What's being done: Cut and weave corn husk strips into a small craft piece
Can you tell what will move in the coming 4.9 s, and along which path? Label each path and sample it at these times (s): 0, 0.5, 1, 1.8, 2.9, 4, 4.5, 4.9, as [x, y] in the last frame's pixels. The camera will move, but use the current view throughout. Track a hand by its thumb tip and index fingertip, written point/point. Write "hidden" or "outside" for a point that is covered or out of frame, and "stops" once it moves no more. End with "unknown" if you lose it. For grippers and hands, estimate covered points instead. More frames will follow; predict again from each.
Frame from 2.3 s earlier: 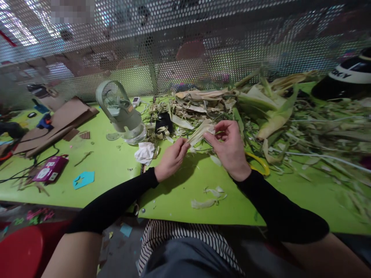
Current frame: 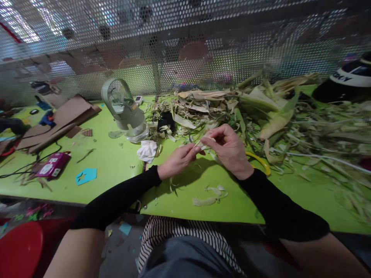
pale corn husk strip bundle: [202, 142] [202, 144] [209, 142] [214, 142] [187, 125] [199, 139] [195, 133] [197, 127]
red and yellow scissors: [255, 160] [255, 160] [255, 160] [255, 160] [244, 148] hidden [240, 148] [253, 153]
left hand: [202, 146]/[203, 157] [206, 155]/[203, 156] [202, 150]/[201, 160] [216, 145]/[213, 154] [187, 123]/[191, 130] [202, 136]/[202, 144] [195, 132]/[203, 127] [198, 134]/[197, 136]
right hand: [198, 139]/[211, 138] [201, 134]/[213, 128] [211, 128]/[225, 123] [212, 132]/[215, 130] [238, 161]/[241, 153] unknown

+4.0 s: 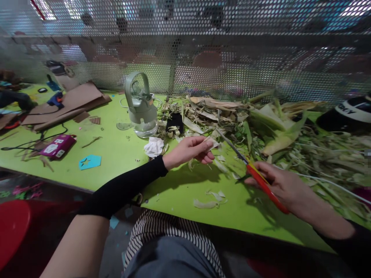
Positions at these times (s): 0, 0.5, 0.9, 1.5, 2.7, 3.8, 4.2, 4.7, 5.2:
pale corn husk strip bundle: [210, 144] [206, 138] [208, 132] [206, 136] [210, 136] [207, 139] [203, 139] [208, 137] [207, 138]
red and yellow scissors: hidden [248, 159] [260, 165] stops
left hand: [213, 141]/[211, 150] [207, 137]/[215, 133] [208, 139]/[205, 141] [207, 149]/[204, 150] [205, 142]/[206, 150] [207, 145]/[202, 143] [207, 150]/[202, 145] [203, 142]/[197, 144] [203, 142]/[197, 145]

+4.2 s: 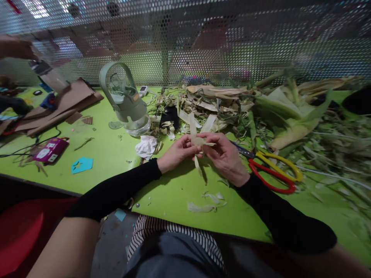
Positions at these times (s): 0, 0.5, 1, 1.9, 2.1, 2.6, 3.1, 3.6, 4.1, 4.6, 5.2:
pale corn husk strip bundle: [198, 135] [204, 132] [203, 134] [198, 137] [198, 136] [202, 138] [203, 140] [204, 140] [202, 142] [206, 143] [205, 140]
left hand: [203, 147]/[198, 142] [199, 138]/[192, 141] [199, 139]/[193, 141] [194, 141]/[194, 139] [193, 140]/[192, 139] [202, 143]/[199, 143] [203, 146]/[199, 144] [207, 148]/[200, 145] [204, 145]/[195, 144] [204, 146]/[200, 143] [199, 148]/[206, 143]
right hand: [199, 144]/[202, 144] [203, 137]/[204, 135] [199, 142]/[207, 140] [204, 134]/[209, 142] [204, 136]/[205, 138] [200, 137]/[200, 139] [203, 138]/[201, 139] [200, 139]/[200, 140] [204, 134]/[205, 138] [201, 139]/[203, 138] [205, 135]/[208, 134]

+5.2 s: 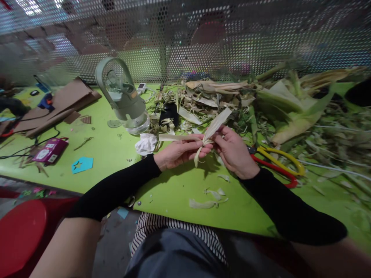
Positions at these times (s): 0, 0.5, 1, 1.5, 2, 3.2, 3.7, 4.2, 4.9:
pale corn husk strip bundle: [206, 137] [205, 136] [205, 137] [198, 136] [200, 137] [192, 139] [199, 148] [197, 138] [208, 149]
left hand: [200, 145]/[207, 139] [203, 143]/[204, 138] [202, 142]/[202, 139] [200, 139]/[197, 132] [202, 136]/[198, 137] [192, 135]/[196, 130] [198, 151]/[206, 152] [197, 140]/[200, 135] [205, 151]/[208, 150]
right hand: [205, 132]/[209, 130] [207, 132]/[203, 128] [205, 131]/[205, 131] [204, 133]/[200, 135] [208, 130]/[206, 134] [201, 145]/[195, 147] [199, 138]/[201, 143] [200, 133]/[206, 141] [211, 130]/[211, 131]

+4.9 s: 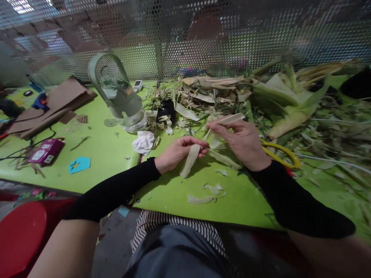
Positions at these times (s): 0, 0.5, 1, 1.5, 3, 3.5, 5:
pale corn husk strip bundle: [206, 144] [212, 158] [208, 149] [205, 152] [196, 141] [199, 140] [206, 135]
left hand: [203, 147]/[205, 145] [218, 165]/[218, 164] [209, 152]/[212, 153] [217, 159]/[217, 161] [195, 136]/[199, 140] [197, 135]/[203, 137] [202, 138]/[202, 138]
right hand: [208, 125]/[208, 126] [204, 122]/[204, 134] [204, 129]/[208, 137] [194, 139]/[199, 148] [198, 139]/[194, 141] [197, 136]/[199, 137] [209, 130]/[205, 130]

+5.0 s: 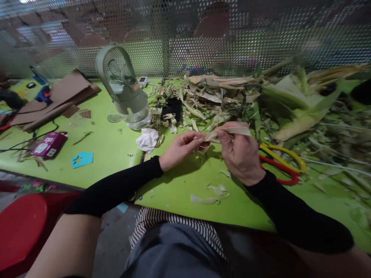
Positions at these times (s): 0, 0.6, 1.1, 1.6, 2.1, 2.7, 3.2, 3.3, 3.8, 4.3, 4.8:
pale corn husk strip bundle: [213, 136] [206, 131] [206, 130] [208, 132] [210, 135] [207, 145] [211, 146] [210, 144] [208, 141] stops
left hand: [209, 138]/[209, 138] [206, 132]/[202, 133] [206, 133]/[202, 134] [209, 145]/[199, 145] [211, 149]/[206, 149] [213, 141]/[201, 146] [210, 143]/[200, 141] [209, 142]/[200, 140] [204, 139]/[198, 138] stops
right hand: [217, 131]/[212, 130] [207, 133]/[209, 143] [209, 131]/[205, 131] [204, 138]/[201, 140] [200, 133]/[207, 135] [206, 139]/[197, 131] [210, 130]/[206, 138] [209, 130]/[208, 137] [208, 133]/[215, 145] [210, 133]/[211, 139] [207, 137]/[210, 145]

